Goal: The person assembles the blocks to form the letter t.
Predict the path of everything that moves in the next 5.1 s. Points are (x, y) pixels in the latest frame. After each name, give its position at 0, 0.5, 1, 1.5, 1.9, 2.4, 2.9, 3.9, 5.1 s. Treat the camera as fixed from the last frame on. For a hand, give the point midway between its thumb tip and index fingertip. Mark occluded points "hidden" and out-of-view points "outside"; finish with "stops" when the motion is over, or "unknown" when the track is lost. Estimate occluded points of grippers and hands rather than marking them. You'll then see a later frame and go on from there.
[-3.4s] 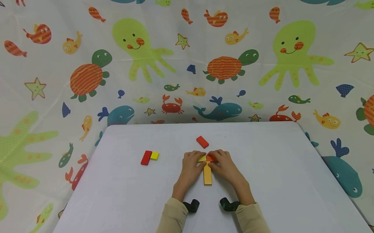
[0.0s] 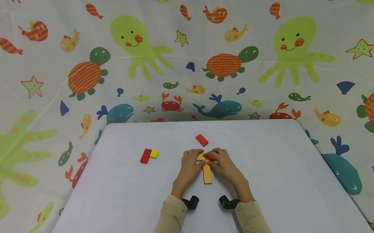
bright red rectangular block: (202, 140) (202, 140) (202, 140) (202, 140) (203, 141) (203, 140) (203, 141) (205, 144) (206, 147)
left hand: (201, 157) (199, 150) (198, 141) (201, 138) (203, 140) (202, 142) (202, 142) (204, 147) (204, 149)

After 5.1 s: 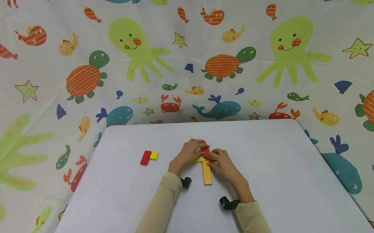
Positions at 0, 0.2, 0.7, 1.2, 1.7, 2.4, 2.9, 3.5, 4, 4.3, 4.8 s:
left hand: (204, 150) (204, 150) (203, 147) (199, 150) (199, 157) stops
right hand: (203, 161) (203, 162) (203, 161) (205, 158) stops

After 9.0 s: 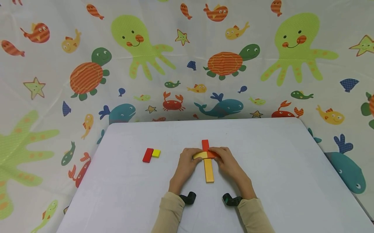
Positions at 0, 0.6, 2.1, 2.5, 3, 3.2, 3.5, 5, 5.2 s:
left hand: (199, 155) (201, 156) (211, 179) (211, 179) (211, 178) (211, 178) (210, 178) (185, 157) (177, 154)

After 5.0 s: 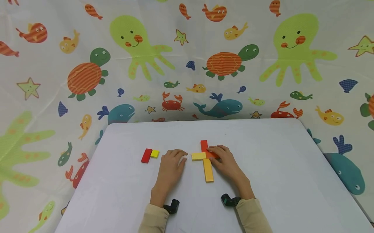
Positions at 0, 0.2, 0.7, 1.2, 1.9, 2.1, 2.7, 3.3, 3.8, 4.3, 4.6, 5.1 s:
small yellow square block: (155, 153) (155, 153) (155, 153) (155, 153) (158, 155) (158, 155) (158, 154) (161, 154) (166, 155) (173, 157) (179, 160) (186, 166)
left hand: (183, 158) (175, 154) (161, 152) (155, 153) (152, 155) (152, 155) (154, 155) (158, 154) (165, 156) (171, 158) (178, 162) (185, 167)

